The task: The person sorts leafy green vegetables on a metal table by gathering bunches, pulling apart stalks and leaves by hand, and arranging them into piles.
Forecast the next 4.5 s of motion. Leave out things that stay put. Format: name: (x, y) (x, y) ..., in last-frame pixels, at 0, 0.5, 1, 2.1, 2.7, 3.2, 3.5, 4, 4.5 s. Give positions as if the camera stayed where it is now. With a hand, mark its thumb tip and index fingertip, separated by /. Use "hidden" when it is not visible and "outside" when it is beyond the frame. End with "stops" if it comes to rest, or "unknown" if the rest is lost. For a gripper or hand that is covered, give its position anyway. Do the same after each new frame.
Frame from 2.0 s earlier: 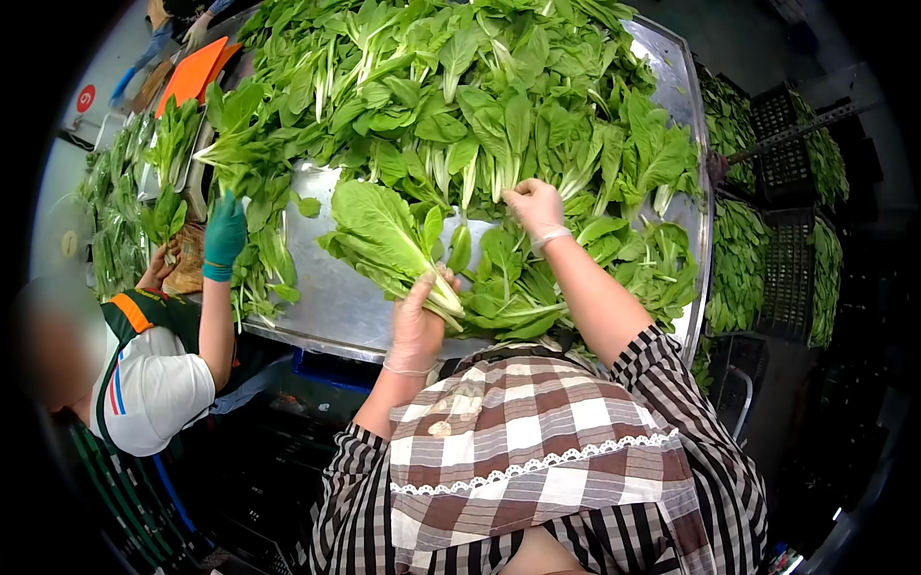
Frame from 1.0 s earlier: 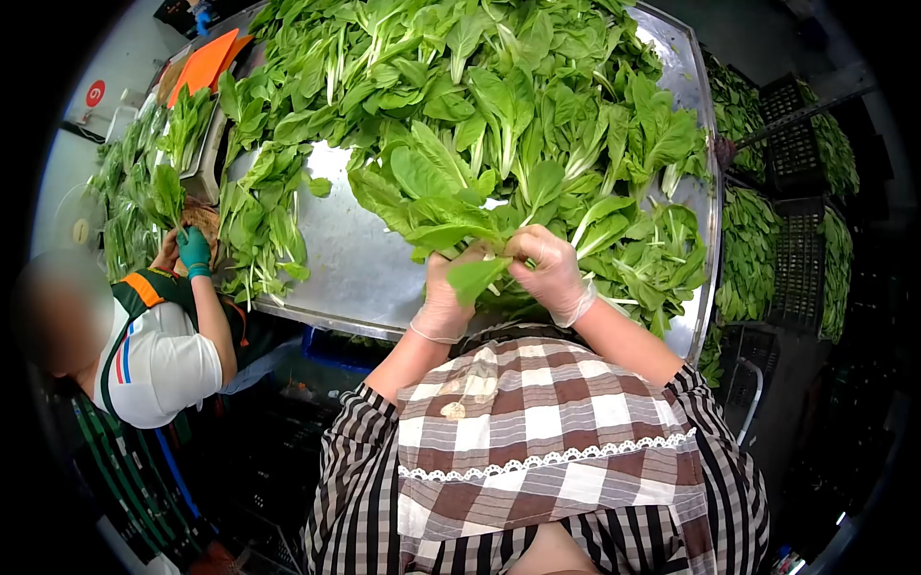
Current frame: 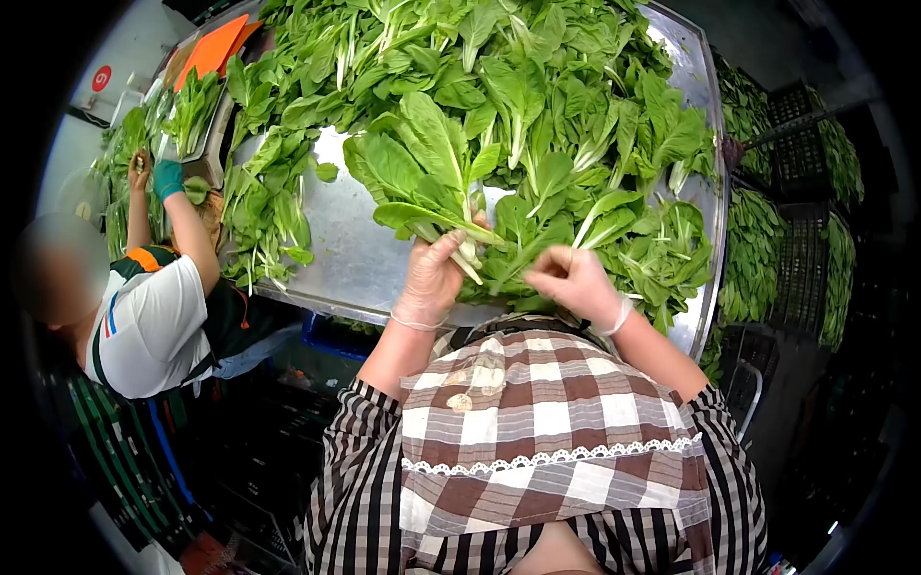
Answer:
large bunch of leafy greens: (414, 184) (420, 188) (420, 190) (430, 195) (424, 193) (405, 197) (407, 190) (390, 203) (400, 197)
broad-leafed bok choy plant: (443, 172) (448, 178) (441, 177) (457, 182) (455, 177) (424, 173) (442, 169) (446, 171) (476, 171)
left hand: (463, 235)/(462, 202) (476, 246)/(472, 214) (472, 235)/(470, 211) (489, 245)/(482, 217) (468, 236)/(469, 208) (441, 230)/(445, 211) (466, 239)/(464, 212) stops
right hand: (527, 278)/(534, 275) (492, 253)/(499, 249) (513, 238)/(512, 235) (492, 220)/(493, 220) (515, 213)/(507, 210) (523, 276)/(517, 255) (492, 255)/(495, 233) (482, 246)/(489, 242) (487, 257)/(497, 253)

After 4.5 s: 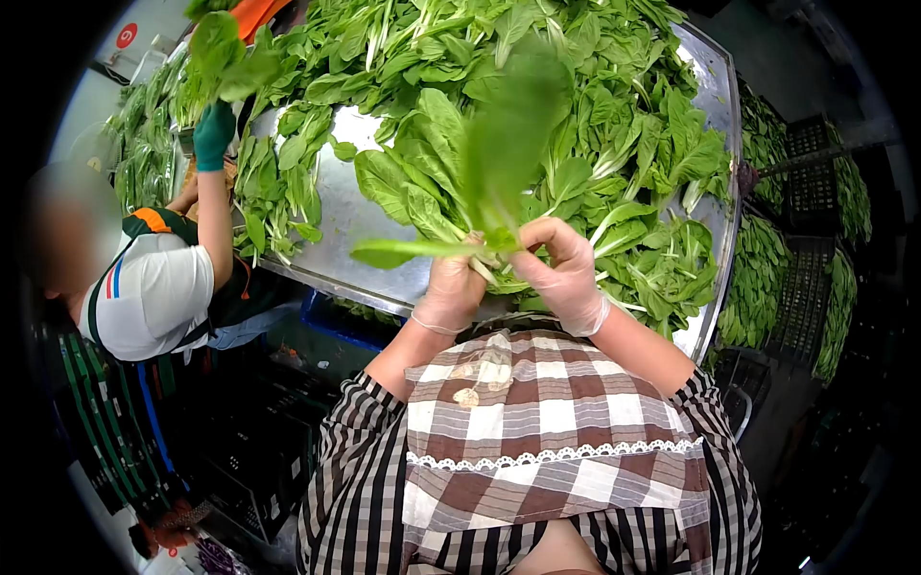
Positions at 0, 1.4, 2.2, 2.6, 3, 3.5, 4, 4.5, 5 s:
large bunch of leafy greens: (420, 184) (428, 196) (450, 189) (451, 190) (455, 192) (442, 198) (371, 215) (426, 202) (391, 195)
broad-leafed bok choy plant: (504, 165) (535, 169) (521, 184) (518, 189) (525, 182) hidden hidden hidden hidden
left hand: (477, 233)/(481, 212) (474, 230)/(476, 208) (491, 228)/(502, 222) (476, 219)/(496, 218) (482, 221)/(502, 222) (497, 236)/(497, 223) (415, 237)/(410, 217) (460, 246)/(463, 231) (430, 228)/(439, 223)
right hand: (506, 252)/(516, 249) (532, 236)/(519, 216) (501, 251)/(505, 218) (504, 250)/(505, 218) (504, 252)/(501, 226) (494, 274)/(495, 234) (513, 215)/(510, 208) (475, 217)/(468, 207) (497, 157)/(497, 169)

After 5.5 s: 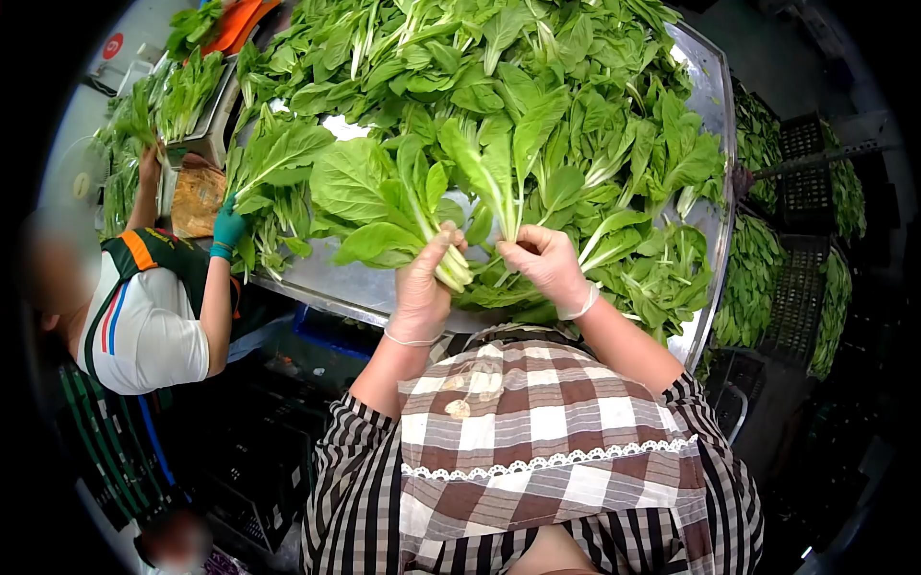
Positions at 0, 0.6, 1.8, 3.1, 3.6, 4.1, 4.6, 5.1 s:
large bunch of leafy greens: (389, 208) (410, 210) (389, 204) (385, 197) (409, 193) (413, 194) (337, 214) (353, 229)
slender bok choy plant: (504, 170) (463, 200) hidden hidden hidden hidden hidden hidden
white-stemmed bok choy plant: (531, 121) (531, 121) (527, 132) (415, 175) (450, 173) hidden hidden hidden
left hand: (443, 235)/(449, 226) (464, 239)/(455, 218) (434, 225)/(438, 220) (426, 220)/(427, 212) (455, 228)/(447, 211) (456, 228)/(458, 216) (378, 253)/(369, 235) (370, 270)/(337, 245)
right hand: (500, 242)/(500, 249) (487, 270)/(488, 261) (514, 184)/(529, 184) (497, 284)/(507, 296) (472, 256)/(478, 247) (478, 259)/(486, 254) (508, 280)/(505, 286) (434, 392)/(387, 359)

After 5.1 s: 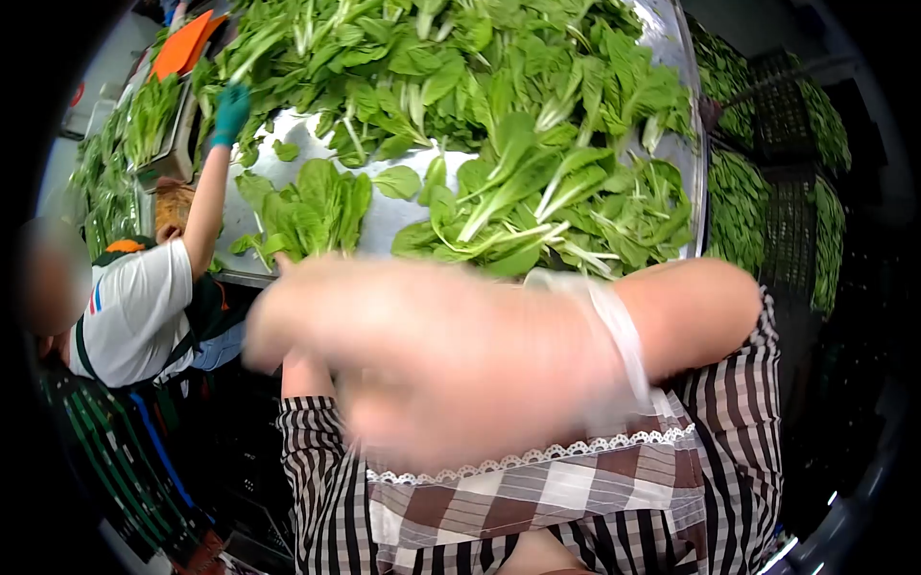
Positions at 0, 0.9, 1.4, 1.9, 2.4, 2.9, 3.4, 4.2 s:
left hand: (333, 254)/(298, 235) (417, 267)/(391, 239) (416, 263)/(385, 236) (415, 263)/(378, 238) unknown
right hand: (353, 390)/(302, 359) outside outside outside outside outside outside (410, 185)/(404, 178)

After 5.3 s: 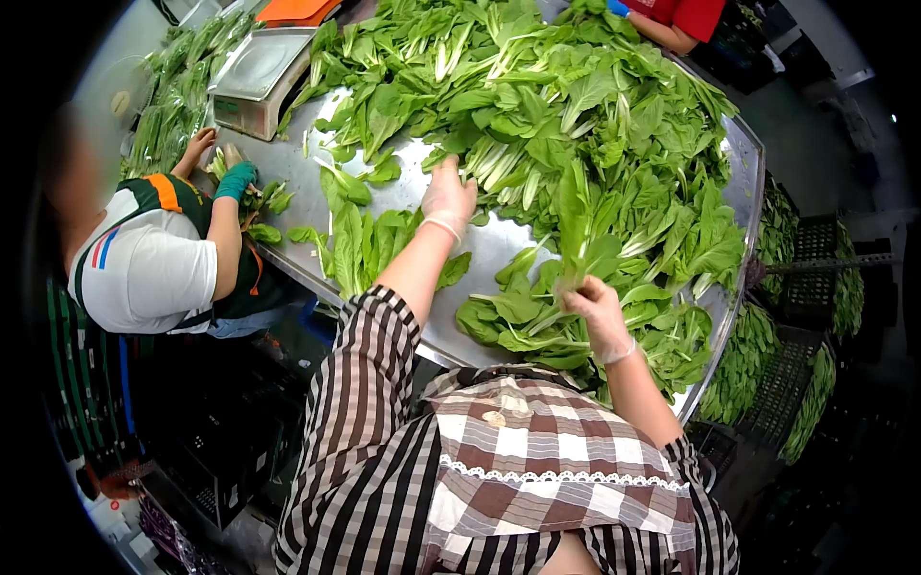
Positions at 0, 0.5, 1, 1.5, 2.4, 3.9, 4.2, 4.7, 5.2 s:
long-leafed bok choy plant: (576, 230) (638, 227) (591, 254) (593, 284) hidden hidden hidden hidden hidden
small bunch of leafy greens: (453, 144) (560, 194) (536, 257) (507, 253) (491, 267) (493, 243) (507, 250) (490, 249) (489, 247)
left hand: (465, 180)/(453, 159) (558, 264)/(556, 261) (552, 285)/(554, 285) (533, 279)/(537, 261) (523, 284)/(527, 271) (514, 259)/(529, 250) (521, 274)/(537, 269) (506, 264)/(521, 265) (502, 261)/(516, 266)
right hand: (563, 294)/(564, 291) (606, 285)/(590, 276) (550, 324)/(547, 322) (564, 315)/(547, 316) (564, 288)/(568, 288) (542, 279)/(529, 272) (529, 295)/(529, 284) (540, 291)/(535, 297) (565, 318)/(558, 326)

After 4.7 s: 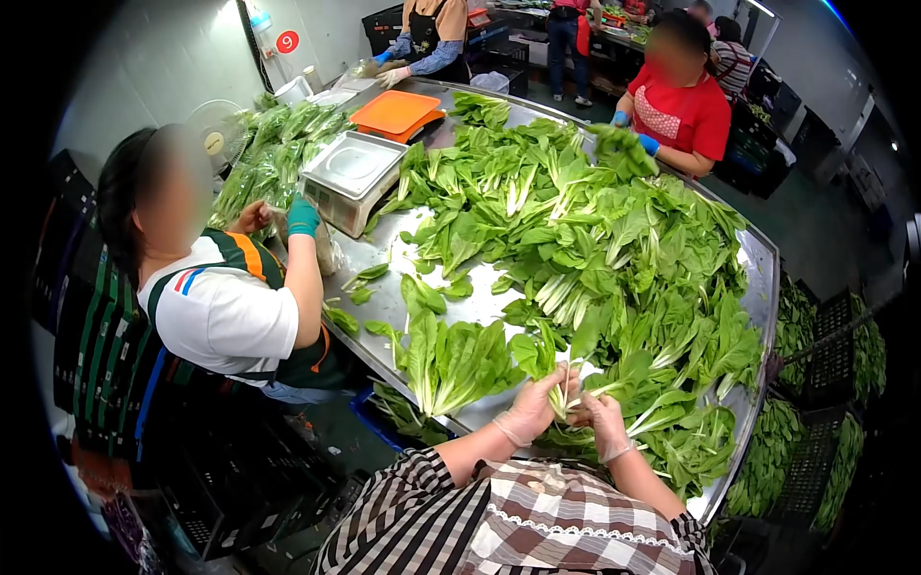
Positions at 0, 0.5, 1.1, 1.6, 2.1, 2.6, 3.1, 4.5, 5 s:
small bunch of leafy greens: (547, 356) (547, 355) (581, 386) (571, 391) (575, 400) (552, 402) (555, 399) (591, 358) (563, 365)
left hand: (560, 369)/(570, 371) (557, 366)/(567, 370) (585, 418)/(586, 415) (573, 415)/(574, 418) (572, 422)/(575, 424) (543, 471)/(542, 471) (552, 436)/(551, 436) (601, 384)/(596, 372) (581, 387)/(578, 378)
right hand: (585, 391)/(580, 398) (604, 412)/(598, 419) (591, 401)/(594, 395) (584, 419)/(593, 406) (594, 440)/(598, 424) (571, 458)/(573, 452) (622, 419)/(624, 405) (601, 401)/(605, 401) (619, 387)/(624, 384)

